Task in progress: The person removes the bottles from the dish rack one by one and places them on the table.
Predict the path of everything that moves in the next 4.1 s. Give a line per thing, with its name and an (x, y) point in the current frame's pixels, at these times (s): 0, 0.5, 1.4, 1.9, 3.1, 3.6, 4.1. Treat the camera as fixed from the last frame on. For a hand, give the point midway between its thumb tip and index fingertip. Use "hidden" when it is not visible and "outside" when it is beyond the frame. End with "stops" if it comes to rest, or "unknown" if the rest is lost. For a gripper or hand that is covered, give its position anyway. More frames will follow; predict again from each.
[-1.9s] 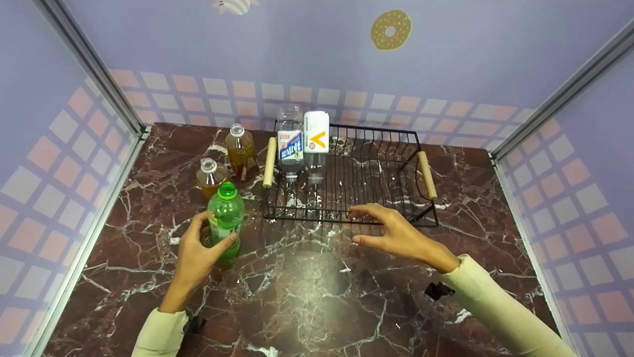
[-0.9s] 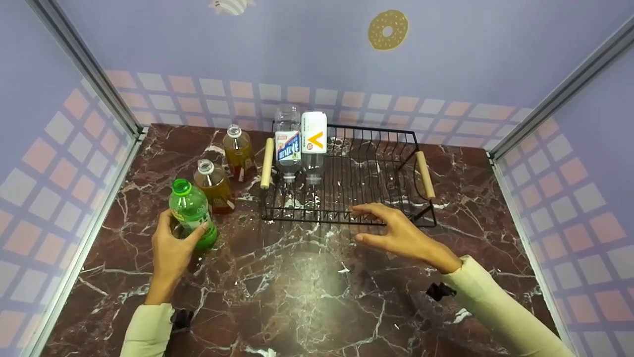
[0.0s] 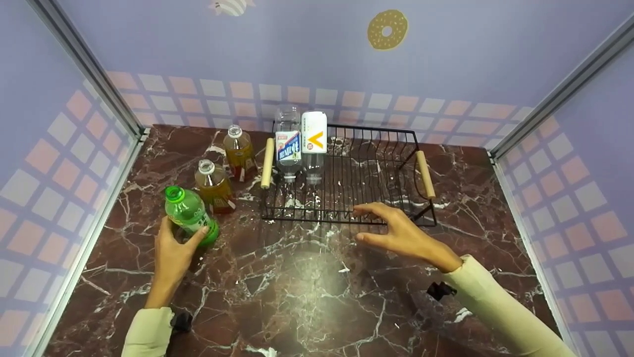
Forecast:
left hand: (193, 215) (191, 229) (244, 234) (254, 218) (273, 192) (275, 191) unknown
right hand: (353, 220) (351, 219) (356, 219) (357, 218) (358, 198) (359, 182) (358, 172)

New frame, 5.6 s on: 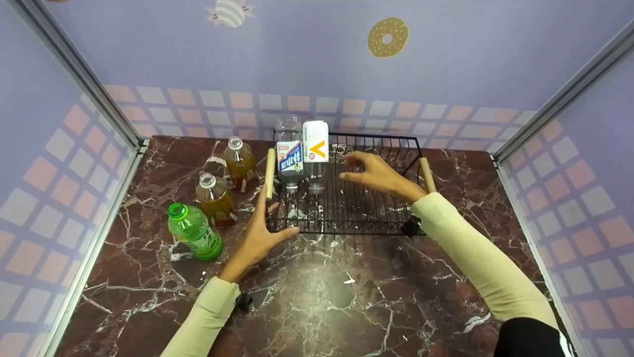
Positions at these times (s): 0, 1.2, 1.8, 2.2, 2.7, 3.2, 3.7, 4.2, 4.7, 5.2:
clear bottle with white and orange V label: (316, 156) (316, 156) (316, 156) (317, 155) (332, 152) (350, 154) (359, 160) (372, 166) (380, 173) (378, 180)
right hand: (337, 164) (321, 156) (313, 156) (313, 156) (329, 150) (348, 153) (358, 158) (370, 166) (378, 174) (376, 183)

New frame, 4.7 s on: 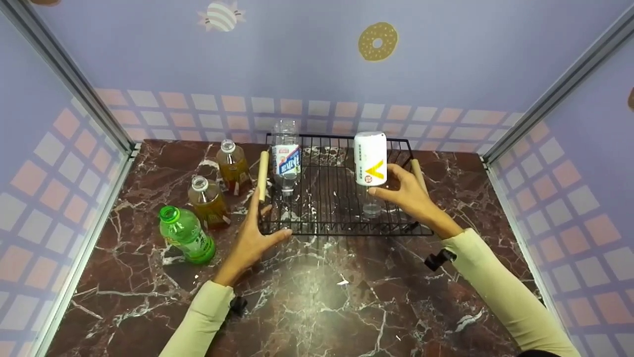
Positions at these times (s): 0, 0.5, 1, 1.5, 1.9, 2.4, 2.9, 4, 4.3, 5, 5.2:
clear bottle with white and orange V label: (371, 175) (370, 182) (371, 193) (369, 207) (360, 219) (354, 229) (351, 237) (345, 251) (343, 254) (338, 261) (337, 262)
left hand: (270, 205) (270, 204) (271, 204) (270, 204) (271, 204) (270, 204) (269, 204) (281, 216) (290, 221) (307, 238) (312, 245)
right hand: (370, 176) (368, 185) (371, 195) (368, 211) (361, 222) (356, 231) (354, 239) (349, 251) (347, 254) (343, 258) (341, 259)

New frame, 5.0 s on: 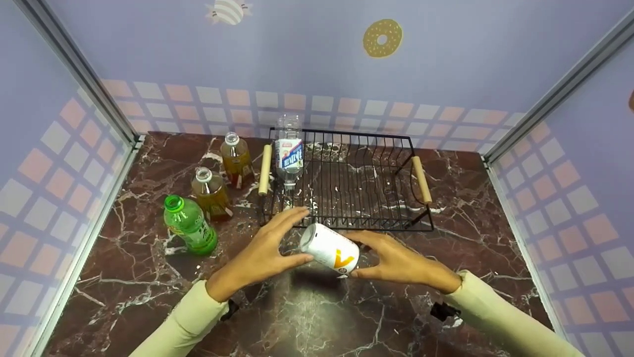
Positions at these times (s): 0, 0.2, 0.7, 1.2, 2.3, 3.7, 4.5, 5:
clear bottle with white and orange V label: (339, 254) (337, 255) (334, 262) (333, 265) (331, 268) (335, 260) (350, 256) (354, 250)
left hand: (308, 230) (313, 237) (322, 253) (325, 258) (332, 262) (332, 260) (351, 253) (351, 248)
right hand: (343, 251) (342, 252) (341, 258) (343, 259) (336, 264) (341, 239) (345, 225) (354, 209)

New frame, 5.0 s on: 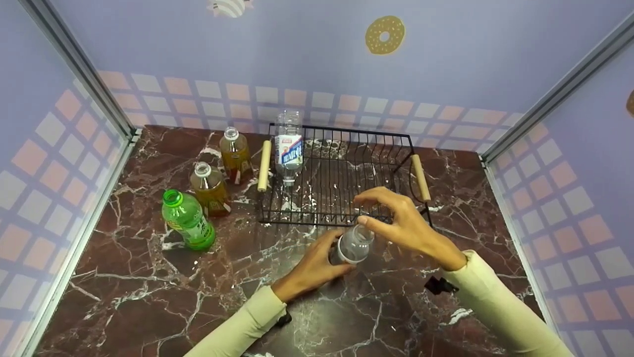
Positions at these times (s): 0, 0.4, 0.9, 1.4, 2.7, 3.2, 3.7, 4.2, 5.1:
left hand: (350, 246) (353, 246) (353, 246) (351, 245) (297, 233) (276, 211) (273, 201) (271, 196) (271, 194)
right hand: (354, 206) (359, 194) (366, 182) (367, 181) (363, 175) (359, 174) (359, 174) (361, 175) (355, 171)

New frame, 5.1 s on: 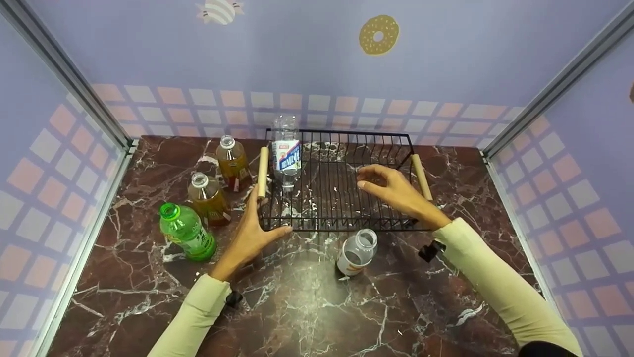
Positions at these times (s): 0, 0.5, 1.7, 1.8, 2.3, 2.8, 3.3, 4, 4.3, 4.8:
clear bottle with blue and white label: (286, 152) (286, 152) (286, 152) (286, 152) (286, 152) (286, 152) (287, 152) (291, 148) (297, 146) (312, 149)
right hand: (354, 174) (340, 165) (313, 158) (311, 158) (306, 154) (294, 152) (287, 152) (292, 146) (300, 146) (311, 151)

